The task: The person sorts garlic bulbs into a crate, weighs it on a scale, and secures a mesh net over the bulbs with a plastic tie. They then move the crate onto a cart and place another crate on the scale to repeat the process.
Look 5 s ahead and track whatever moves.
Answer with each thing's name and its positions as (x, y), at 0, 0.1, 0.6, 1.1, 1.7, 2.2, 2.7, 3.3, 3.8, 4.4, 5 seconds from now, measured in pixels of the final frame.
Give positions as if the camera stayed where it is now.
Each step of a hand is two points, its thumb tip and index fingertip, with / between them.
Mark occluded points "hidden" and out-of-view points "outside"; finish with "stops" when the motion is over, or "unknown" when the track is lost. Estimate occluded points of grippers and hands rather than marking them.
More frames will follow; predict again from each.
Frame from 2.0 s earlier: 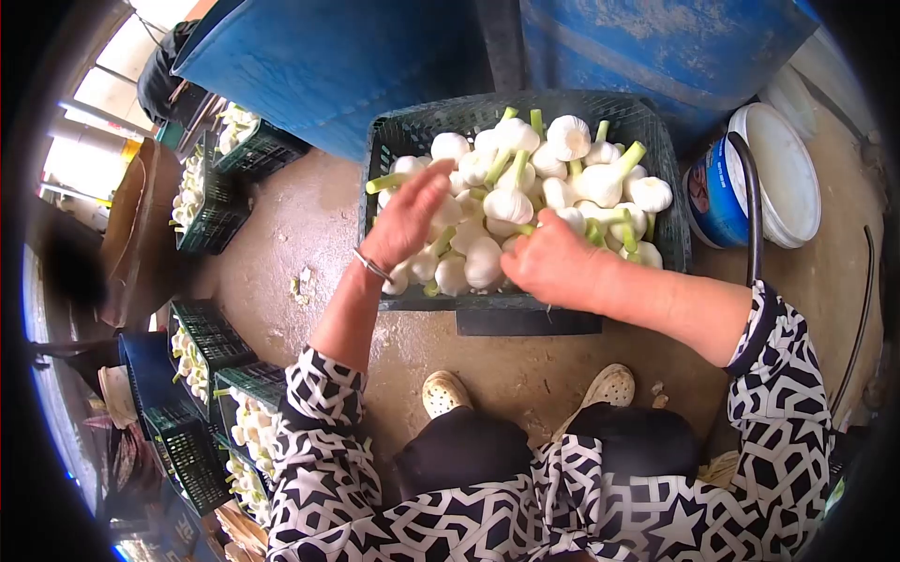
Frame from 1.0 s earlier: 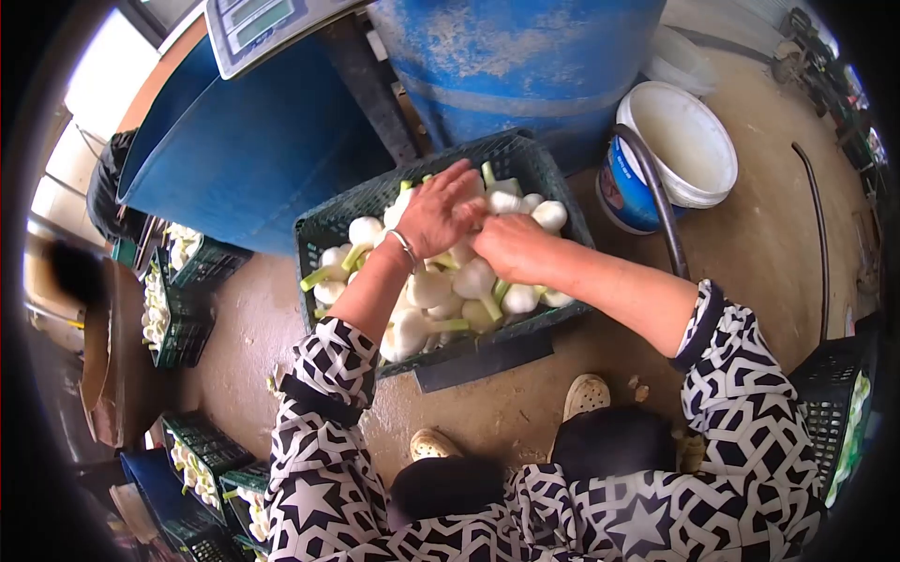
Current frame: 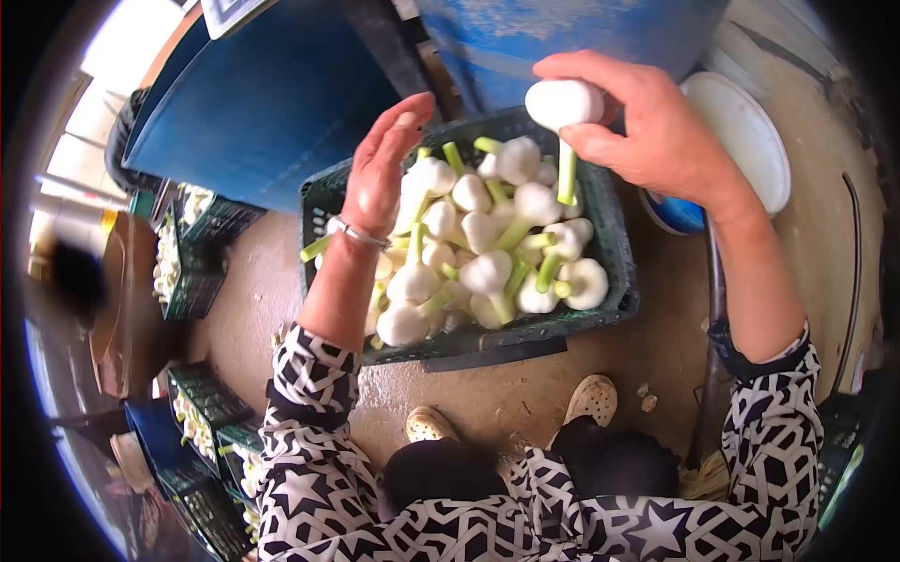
white garlic bulb with green stem: (562, 105) (525, 102) (508, 166) stops
green mesh net bag: (467, 239) (467, 239) (467, 239) (467, 239) (467, 239) (463, 236) (468, 249) (465, 255) (464, 265) (479, 242) (471, 235)
left hand: (419, 125)/(431, 102) (396, 184)/(401, 152) (414, 255)/(404, 213) (378, 280)/(354, 231) (314, 349)/(334, 347) (323, 340)/(332, 336) (310, 353)/(314, 360) (323, 361)/(326, 361) (272, 356)/(276, 360) (224, 254)/(243, 256) (297, 186)/(306, 201)
right hand: (580, 131)/(551, 86) (541, 124)/(504, 80) (448, 289)/(426, 241) (491, 234)/(485, 161) (629, 232)/(612, 244) (640, 260)/(634, 263) (646, 268)/(645, 272) (646, 243)/(645, 250) (668, 232)/(659, 238) (675, 85)/(665, 86) (586, 116)/(589, 126)

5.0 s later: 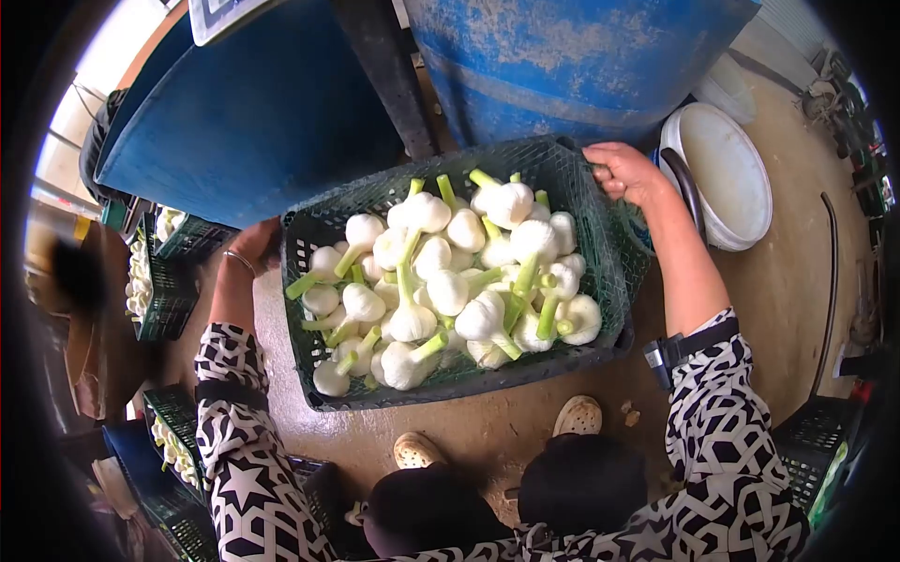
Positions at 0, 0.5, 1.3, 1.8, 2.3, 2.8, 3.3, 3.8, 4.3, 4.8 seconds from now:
green mesh net bag: (461, 267) (454, 256) (439, 288) (458, 258) (451, 284) (458, 269) (536, 185) (443, 257) (442, 253) (431, 238)
left hand: (279, 212)/(289, 229) (251, 191)/(253, 191) (286, 322)/(266, 264) (228, 286)/(240, 263) (338, 253)/(362, 249) (363, 256)/(381, 221) (425, 256)/(426, 234) (408, 240)/(422, 215) (402, 268)/(430, 214) (435, 226)/(447, 226)
right hand: (583, 150)/(585, 160) (579, 93)/(576, 89) (713, 245)/(723, 180) (319, 272)/(312, 254) (305, 282)/(246, 197) (372, 253)/(364, 246) (352, 406)/(233, 322) (438, 230)/(426, 228) (418, 213)/(419, 212) (399, 293)/(364, 207)

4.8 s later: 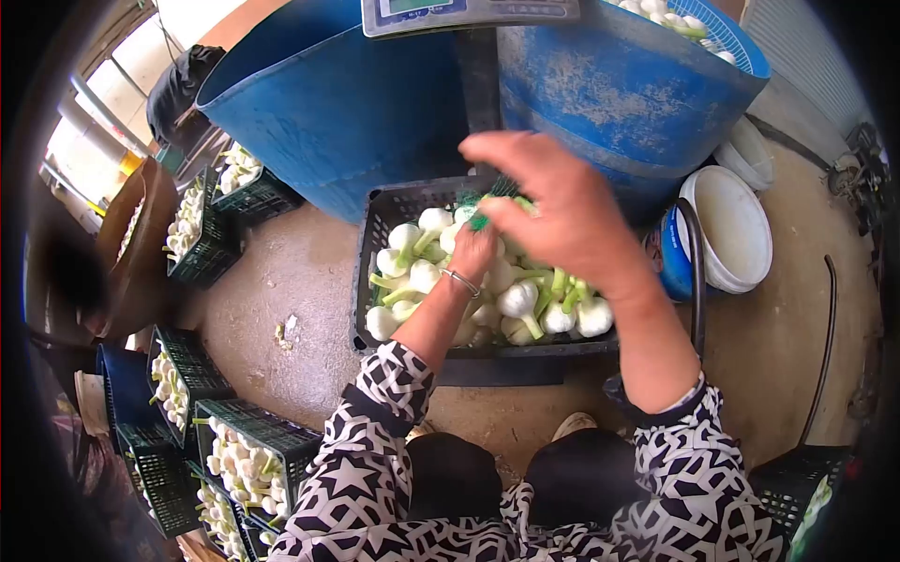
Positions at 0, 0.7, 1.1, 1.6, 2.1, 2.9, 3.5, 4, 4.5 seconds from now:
green mesh net bag: (485, 239) (469, 260) (465, 265) (520, 245) (483, 254) (482, 256) (482, 259) (486, 250) (500, 253)
green plastic tie: hidden hidden hidden hidden hidden hidden (730, 274) (773, 168) (508, 163)
green plastic tie: hidden hidden hidden hidden hidden hidden (712, 298) (731, 279) (611, 251)
white and blue plastic bucket: (714, 235) (714, 235) (714, 235) (714, 235) (714, 235) (726, 279) stops
left hand: (500, 219)/(506, 224) (467, 196)/(486, 195) (448, 213)/(456, 186) (512, 219)/(486, 181) (518, 225)/(519, 217) (519, 217)/(518, 214) (518, 225)/(516, 215) (517, 222)/(517, 200) (508, 216)/(498, 181)
right hand: (501, 215)/(497, 163) (493, 215)/(484, 200) (478, 194)/(480, 194) (454, 237)/(463, 229) (722, 264)/(726, 241) (691, 288)/(684, 272) (731, 264)/(729, 267) (780, 201)/(772, 206) (528, 179)/(524, 188)

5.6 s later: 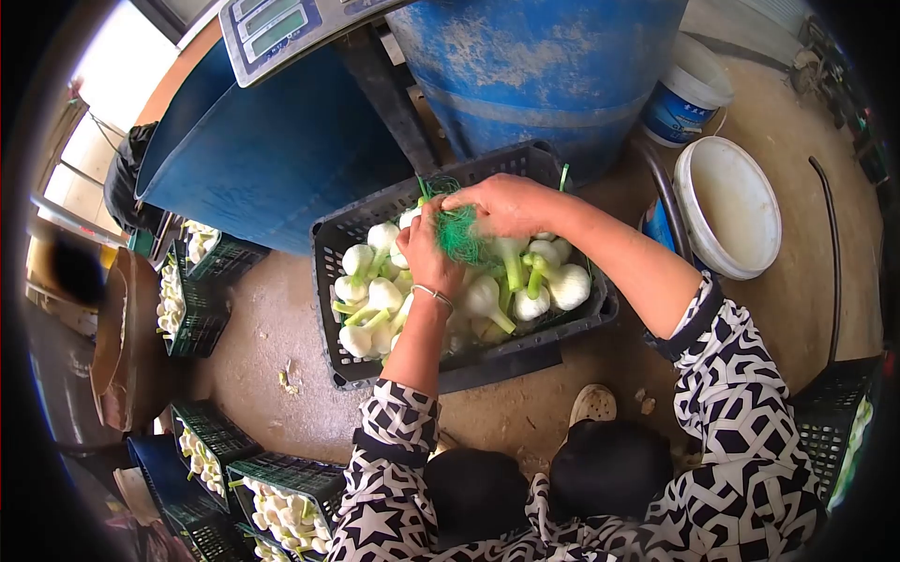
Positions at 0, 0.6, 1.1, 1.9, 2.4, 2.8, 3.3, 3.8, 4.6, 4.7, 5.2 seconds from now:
green mesh net bag: (458, 242) (455, 239) (458, 235) (451, 233) (449, 197) (472, 210) (512, 263) (492, 235) (495, 235) (496, 235) (489, 233)
green plastic tie: (427, 197) (518, 217) (497, 303) (477, 291) (446, 334) (407, 324) (399, 330) (395, 225) (434, 163) (430, 155) (420, 154)
green plastic tie: (564, 178) (560, 214) (567, 476) (709, 457) stops
left hand: (460, 228)/(444, 202) (456, 229)/(443, 205) (453, 231)/(439, 206) (454, 219)/(439, 201) (445, 203)/(436, 196) (466, 227)/(436, 209) (454, 229)/(435, 220) (456, 227)/(448, 208) (451, 226)/(454, 198) stops
right hand: (477, 233)/(450, 212) (568, 180)/(586, 187) unknown

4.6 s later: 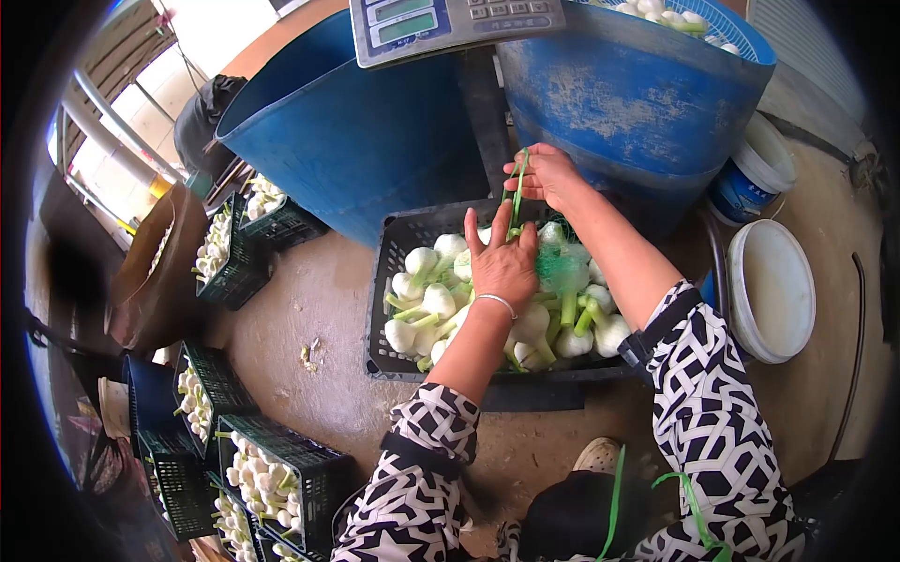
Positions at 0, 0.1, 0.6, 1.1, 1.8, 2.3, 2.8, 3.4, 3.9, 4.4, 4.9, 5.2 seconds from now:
green mesh net bag: (560, 270) (560, 269) (554, 266) (537, 265) (508, 239) (529, 227) (547, 236) (557, 286) (541, 254) (498, 236) (541, 247) (546, 242)
green plastic tie: (519, 190) (517, 181) (509, 177) (540, 200) (578, 222) (490, 333) (453, 355) (419, 218) (556, 206) (469, 338) (459, 337) (444, 353)
left hand: (522, 250)/(530, 226) (521, 252)/(531, 227) (522, 256)/(535, 227) (535, 259)/(535, 236) (520, 235)/(531, 240) (528, 233)/(518, 238) (522, 251)/(516, 240) (530, 239)/(524, 226) (534, 249)/(525, 232) (509, 232)/(516, 245) (536, 264)/(518, 245) (529, 251)/(516, 247)
right hand: (517, 155)/(518, 157) (517, 150)/(518, 151) (524, 155)/(520, 157) (562, 177)/(560, 180) (634, 178)/(627, 180) (438, 410)/(441, 408) (570, 464)/(564, 462) (432, 221)/(435, 218) (575, 168)/(572, 175) (500, 397)/(507, 393) (534, 484)/(522, 477) (468, 338)/(455, 322)

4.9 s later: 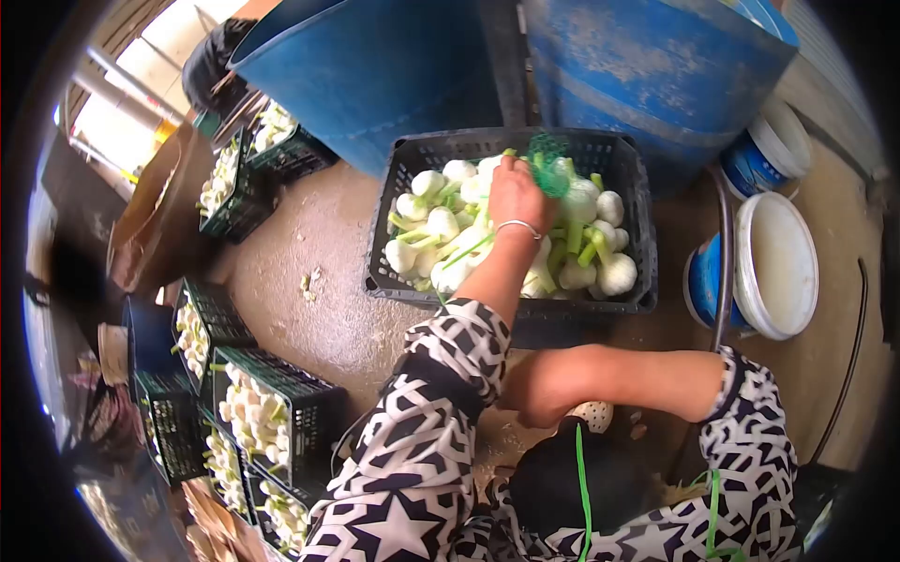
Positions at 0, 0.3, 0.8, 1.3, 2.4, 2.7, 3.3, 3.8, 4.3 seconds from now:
green mesh net bag: (551, 174) (557, 171) (533, 174) (523, 155) (537, 188) (494, 168) (486, 166) (485, 173) (478, 181)
green plastic tie: (461, 257) (445, 271) (549, 125) (493, 238) (532, 89) (547, 97) (537, 138) (542, 140) (527, 166)
left hand: (545, 191)/(528, 171) (538, 178)/(525, 174) (520, 157)/(522, 154) (510, 191)/(503, 185) (526, 176)/(520, 162) (515, 171)/(517, 161) (499, 174)/(508, 177) (505, 185)/(513, 178) (493, 193)/(493, 176)
right hand: (527, 417)/(514, 409) (471, 252)/(458, 236) (563, 104)/(561, 109) (411, 309)/(416, 307) (533, 104)/(541, 113) (543, 112)/(542, 124) (547, 166)/(535, 164) (535, 144)/(534, 157) (538, 146)/(537, 157)

